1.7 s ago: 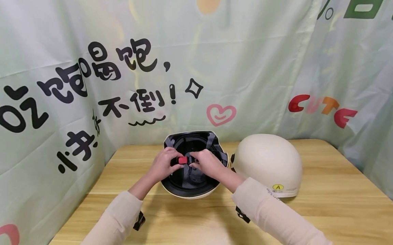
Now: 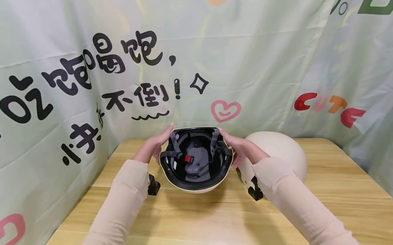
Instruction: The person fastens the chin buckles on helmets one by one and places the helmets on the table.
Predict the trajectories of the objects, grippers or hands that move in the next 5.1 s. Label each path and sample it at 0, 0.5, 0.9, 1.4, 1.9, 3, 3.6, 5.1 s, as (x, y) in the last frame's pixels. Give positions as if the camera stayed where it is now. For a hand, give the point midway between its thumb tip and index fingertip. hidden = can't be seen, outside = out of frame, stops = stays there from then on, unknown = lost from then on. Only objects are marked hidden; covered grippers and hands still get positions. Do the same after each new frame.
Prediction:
cream helmet with red buckle: (196, 160) (196, 160) (196, 161) (199, 159) (203, 155) (194, 140) (195, 144) (196, 142)
left hand: (172, 131) (174, 132) (175, 132) (178, 132) (179, 134) (165, 143) (161, 142) (167, 143)

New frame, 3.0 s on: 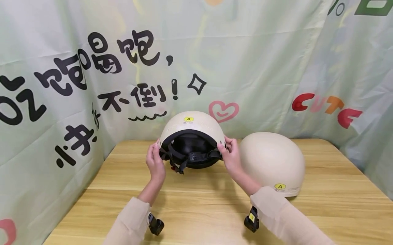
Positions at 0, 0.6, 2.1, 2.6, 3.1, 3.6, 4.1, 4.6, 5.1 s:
cream helmet with red buckle: (192, 141) (192, 145) (194, 144) (194, 149) (191, 158) (192, 165) (193, 166) stops
left hand: (162, 145) (159, 143) (165, 145) (167, 154) (168, 163) (170, 170) (172, 172) (175, 178) (173, 178)
right hand: (225, 141) (225, 140) (224, 147) (222, 155) (219, 163) (220, 171) (220, 173) (220, 177) (218, 178)

